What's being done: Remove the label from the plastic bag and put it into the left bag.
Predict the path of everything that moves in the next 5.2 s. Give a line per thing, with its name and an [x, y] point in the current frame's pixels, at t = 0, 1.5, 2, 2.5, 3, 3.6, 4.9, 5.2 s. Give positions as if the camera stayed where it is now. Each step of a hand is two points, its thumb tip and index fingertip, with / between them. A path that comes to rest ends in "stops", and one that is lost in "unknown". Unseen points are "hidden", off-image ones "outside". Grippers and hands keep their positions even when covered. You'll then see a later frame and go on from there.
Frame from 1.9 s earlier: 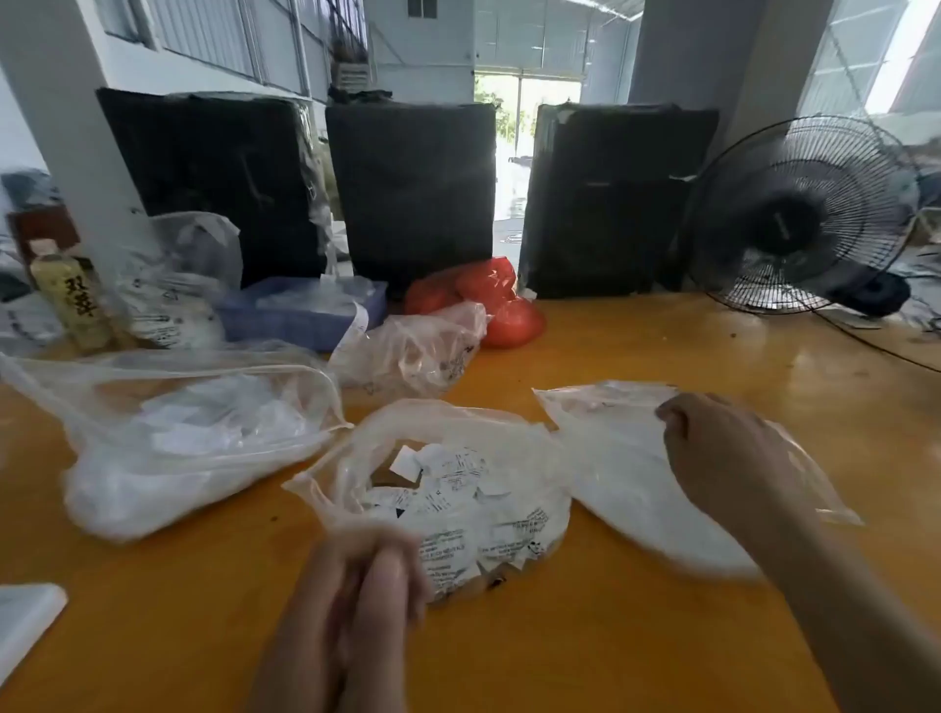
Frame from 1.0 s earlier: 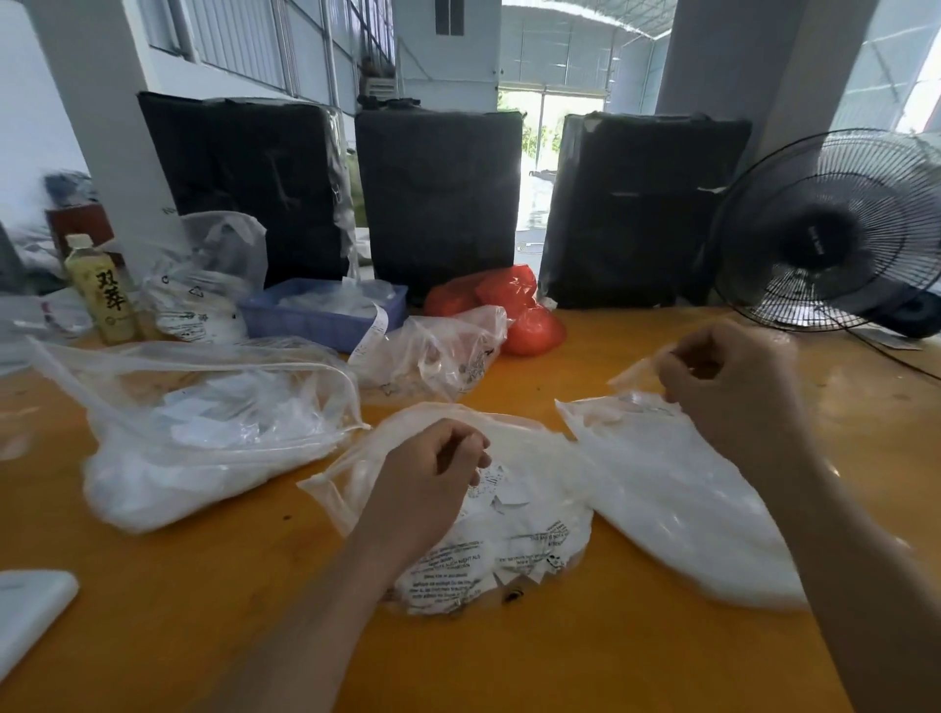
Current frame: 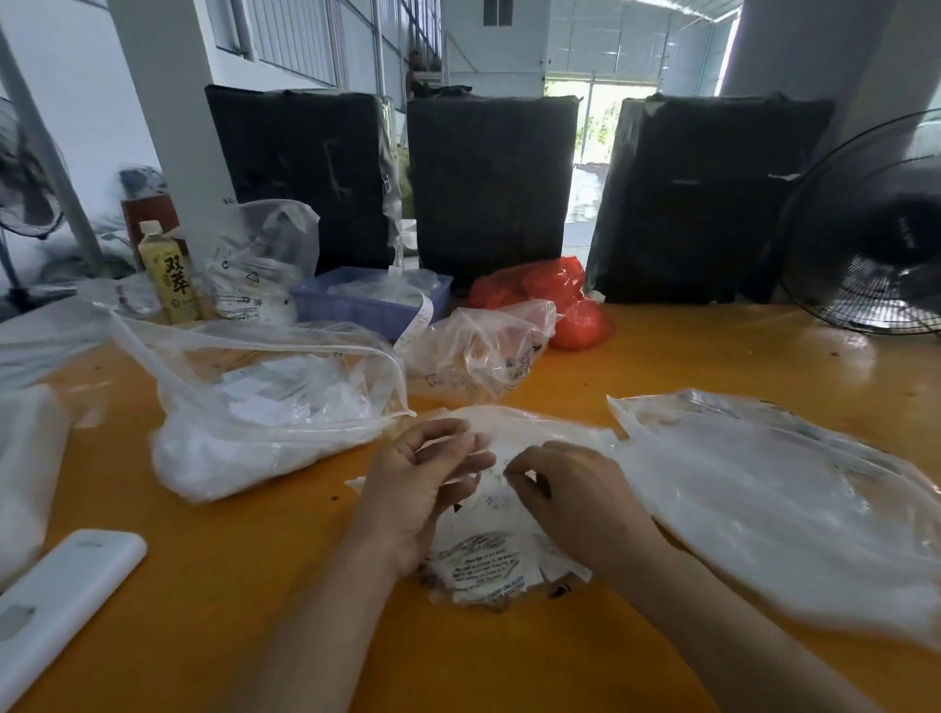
small clear plastic pouch: [478, 441] [502, 461] [501, 463] [509, 468] [514, 477] [516, 482] [461, 419] hidden
white printed label: hidden [547, 459] [551, 457] [562, 458] [557, 463] [513, 488] [461, 422] hidden
left hand: [471, 433]/[467, 422] [494, 456]/[501, 447] [491, 449]/[499, 444] [501, 455]/[509, 449] [510, 462]/[514, 455] [511, 463]/[513, 450] [444, 432]/[453, 402] [260, 405]/[275, 396]
right hand: [510, 466]/[500, 463] [565, 452]/[560, 457] [564, 442]/[559, 447] [544, 451]/[547, 442] [543, 457]/[543, 455] [534, 463]/[541, 443] [552, 453]/[555, 451] [547, 456]/[544, 456]

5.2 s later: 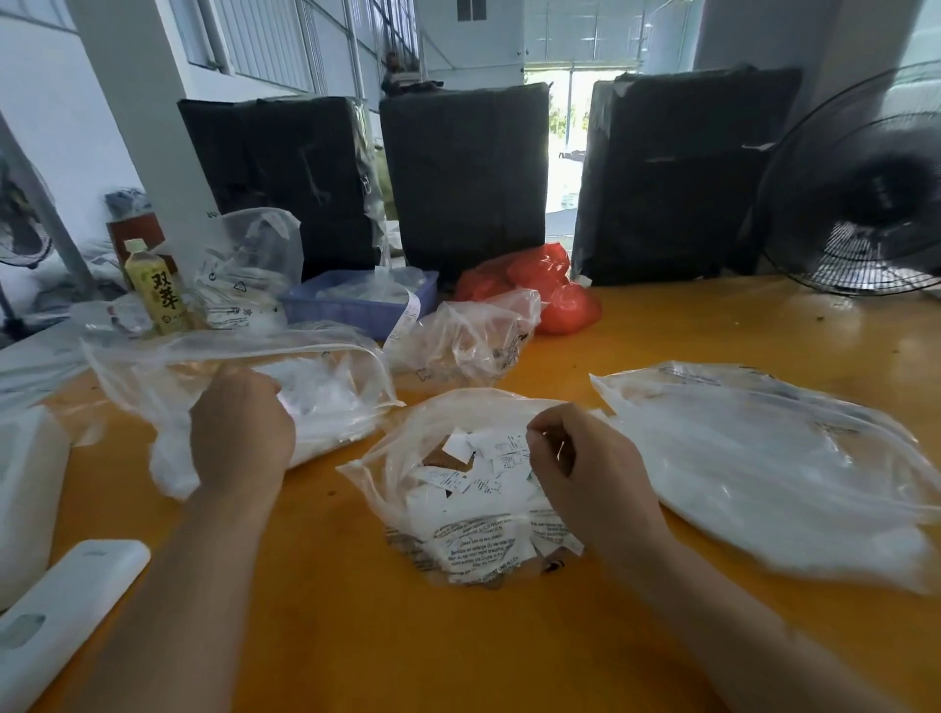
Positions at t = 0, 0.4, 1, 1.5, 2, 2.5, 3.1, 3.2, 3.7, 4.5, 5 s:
small clear plastic pouch: hidden hidden hidden hidden hidden [553, 387] [462, 431] [453, 428] [444, 420] [466, 433] [480, 435]
white printed label: hidden hidden hidden hidden hidden hidden hidden hidden hidden [496, 449] [538, 425]
left hand: [250, 407]/[265, 398] [277, 461]/[252, 453] [486, 410]/[491, 418] [516, 516]/[503, 487] [469, 422]/[481, 427] [484, 411]/[496, 416] [465, 415]/[453, 418] [459, 411]/[454, 412] [454, 411]/[454, 402] [473, 422]/[475, 416] [471, 421]/[476, 421]
right hand: [531, 434]/[528, 434] [535, 436]/[534, 444] [648, 378]/[639, 383] [738, 439]/[717, 454] [709, 382]/[703, 399] [583, 397]/[576, 414] [530, 465]/[513, 448] [478, 475]/[477, 456] [483, 482]/[491, 491] [517, 435]/[511, 442] [546, 418]/[553, 407]

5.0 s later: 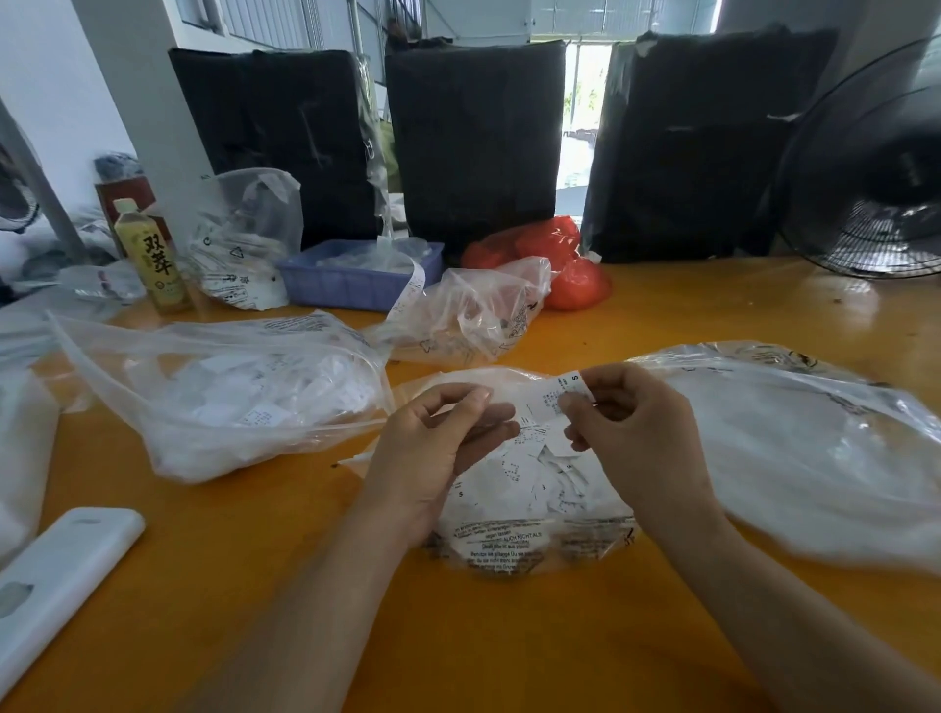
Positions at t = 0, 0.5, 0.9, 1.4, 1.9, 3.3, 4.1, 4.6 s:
small clear plastic pouch: [494, 406] [513, 417] [524, 428] [524, 431] [515, 435] hidden [252, 416] [252, 416]
white printed label: [556, 397] [577, 389] [558, 398] [539, 418] [512, 444] hidden [252, 416] [252, 416]
left hand: [485, 390]/[490, 392] [511, 408]/[518, 399] [524, 420]/[527, 410] [522, 423]/[525, 414] [510, 408]/[514, 403] [278, 388]/[301, 370] [386, 356]/[389, 366] [503, 415]/[512, 432]
right hand: [565, 390]/[573, 378] [567, 385]/[561, 376] [550, 402]/[557, 381] [568, 398]/[540, 388] [529, 413]/[535, 405] [654, 366]/[657, 390] [779, 433]/[759, 448] [719, 350]/[716, 373]

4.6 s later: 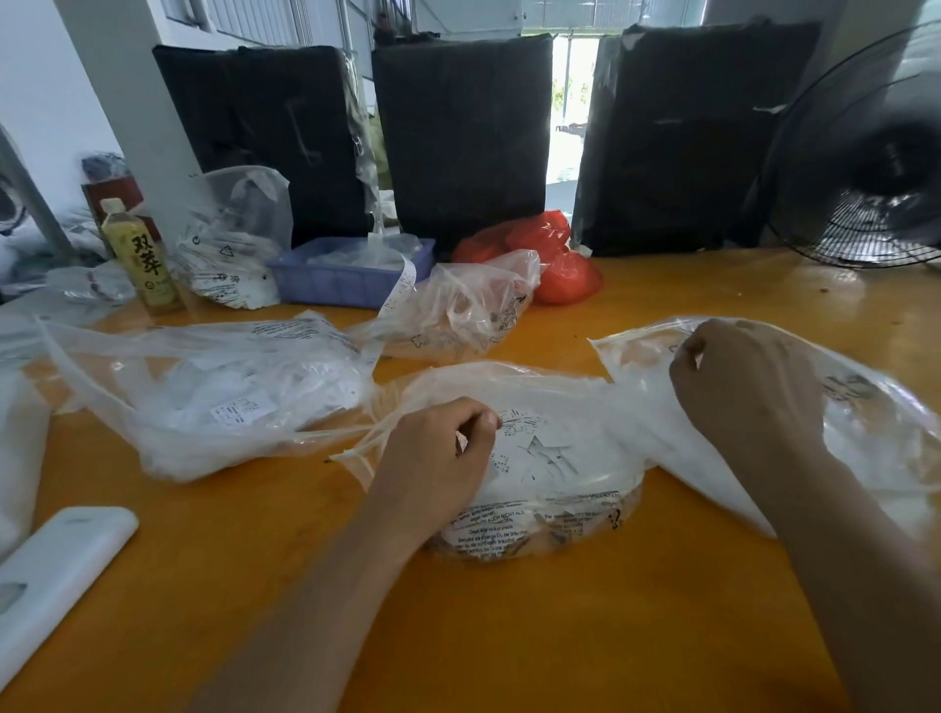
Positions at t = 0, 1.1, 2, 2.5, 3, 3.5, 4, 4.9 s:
small clear plastic pouch: hidden [515, 400] [453, 401] [469, 396] [473, 395] [484, 399] [491, 409] [493, 415]
white printed label: hidden hidden hidden [512, 402] [541, 383] [540, 373] [523, 397] [516, 415]
left hand: [491, 407]/[501, 424] [489, 399]/[503, 392] [453, 381]/[450, 374] [459, 389]/[452, 377] [464, 389]/[467, 383] [472, 397]/[483, 385] [486, 399]/[488, 390] [485, 396]/[480, 389]
right hand: [703, 339]/[701, 363] [536, 381]/[533, 391] [471, 458]/[492, 458] [542, 384]/[541, 399] [554, 383]/[565, 358] [555, 378]/[562, 351] [539, 396]/[541, 369] [535, 411]/[533, 399]

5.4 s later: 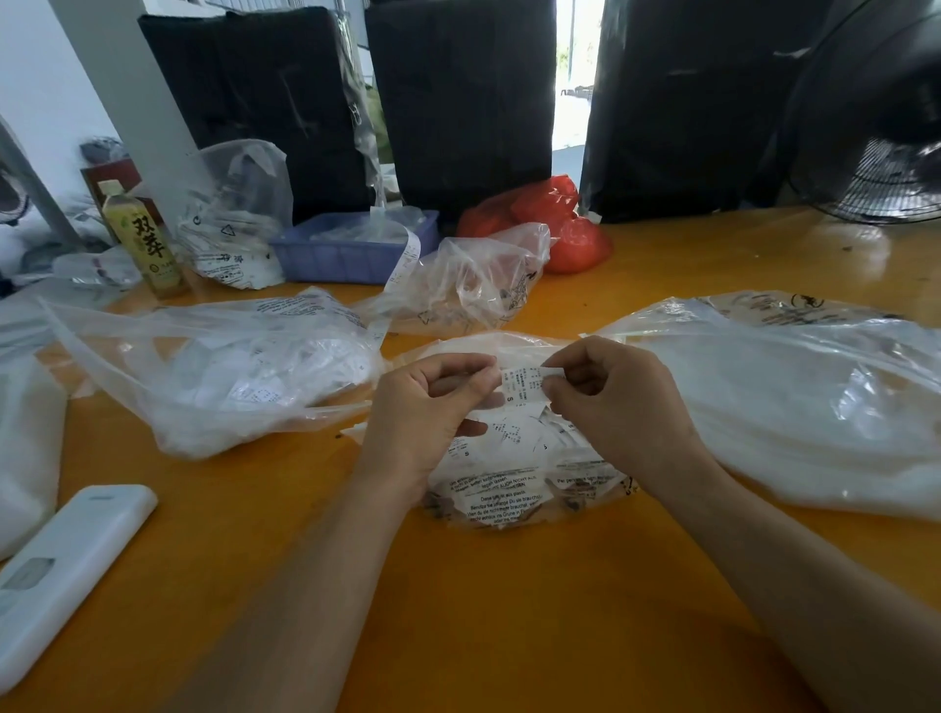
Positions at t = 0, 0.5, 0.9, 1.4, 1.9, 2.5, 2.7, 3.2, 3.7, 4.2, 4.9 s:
small clear plastic pouch: [509, 385] [509, 391] [509, 386] [521, 367] [335, 348] [330, 366] [328, 373] [323, 389] stops
white printed label: [528, 385] [503, 400] [506, 392] [517, 371] [335, 348] [330, 366] [328, 373] [323, 389] stops
small clear plastic pouch: hidden hidden hidden hidden hidden hidden hidden hidden hidden [544, 342] [515, 370]
left hand: [497, 370]/[493, 359] [507, 372]/[503, 364] [508, 368]/[507, 356] [497, 367]/[494, 353] [300, 335]/[296, 311] [291, 365]/[276, 386] [362, 329]/[353, 358] [467, 350]/[469, 388] [469, 353]/[479, 389] [519, 356]/[518, 342] [500, 359]/[498, 358]
right hand: [548, 377]/[546, 371] [533, 373]/[533, 368] [531, 380]/[531, 373] [531, 360]/[544, 354] [548, 353]/[550, 361] [775, 363]/[751, 380] [760, 377]/[751, 394] [759, 365]/[754, 380] [755, 320]/[749, 356] [579, 317]/[559, 336] [542, 351]/[529, 368]

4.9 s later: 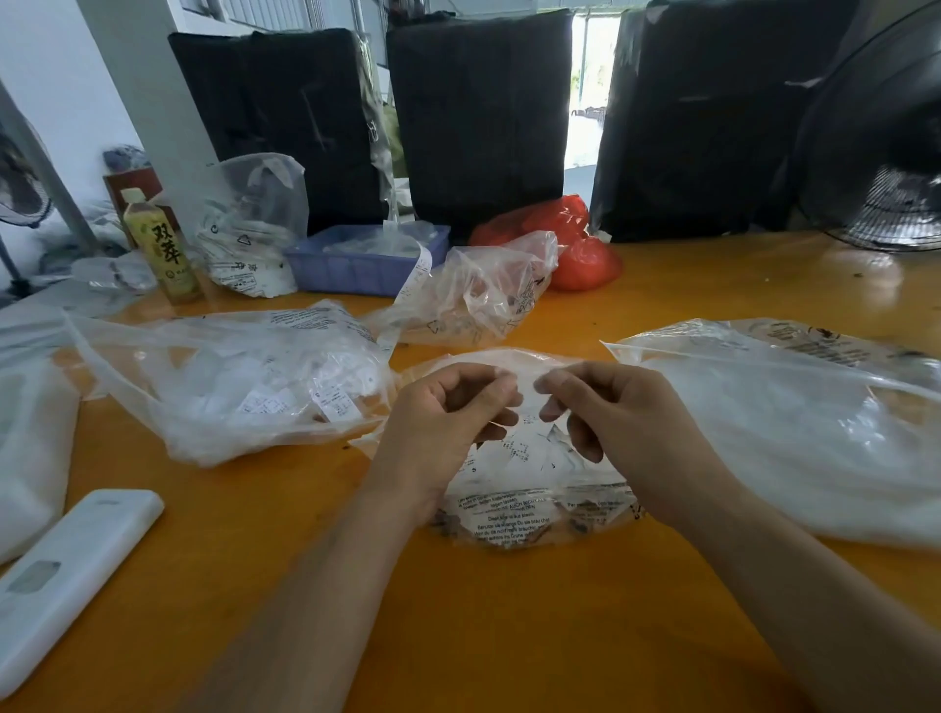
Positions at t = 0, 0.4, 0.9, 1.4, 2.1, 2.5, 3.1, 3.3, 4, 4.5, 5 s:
small clear plastic pouch: [526, 388] [509, 383] [494, 390] [465, 375] [479, 384] [509, 395] [489, 387] [495, 388] [515, 395] [515, 401] [513, 404]
white printed label: hidden hidden hidden hidden [566, 395] [561, 372] [555, 378] [559, 374] [550, 375] [541, 392] [536, 399]
left hand: [512, 376]/[509, 376] [490, 364]/[499, 368] [480, 368]/[493, 372] [474, 370]/[467, 358] [481, 374]/[481, 366] [507, 388]/[513, 387] [481, 380]/[479, 378] [494, 387]/[482, 374] [508, 396]/[507, 383] [514, 393]/[506, 382] [510, 383]/[505, 377]
right hand: [554, 371]/[540, 387] [538, 379]/[533, 390] [509, 405]/[517, 427] [505, 445]/[516, 462] [572, 390]/[563, 390] [577, 370]/[572, 365] [566, 372]/[560, 386] [570, 370]/[567, 372] [561, 370]/[566, 367] [547, 389]/[552, 389] [545, 393]/[548, 395]

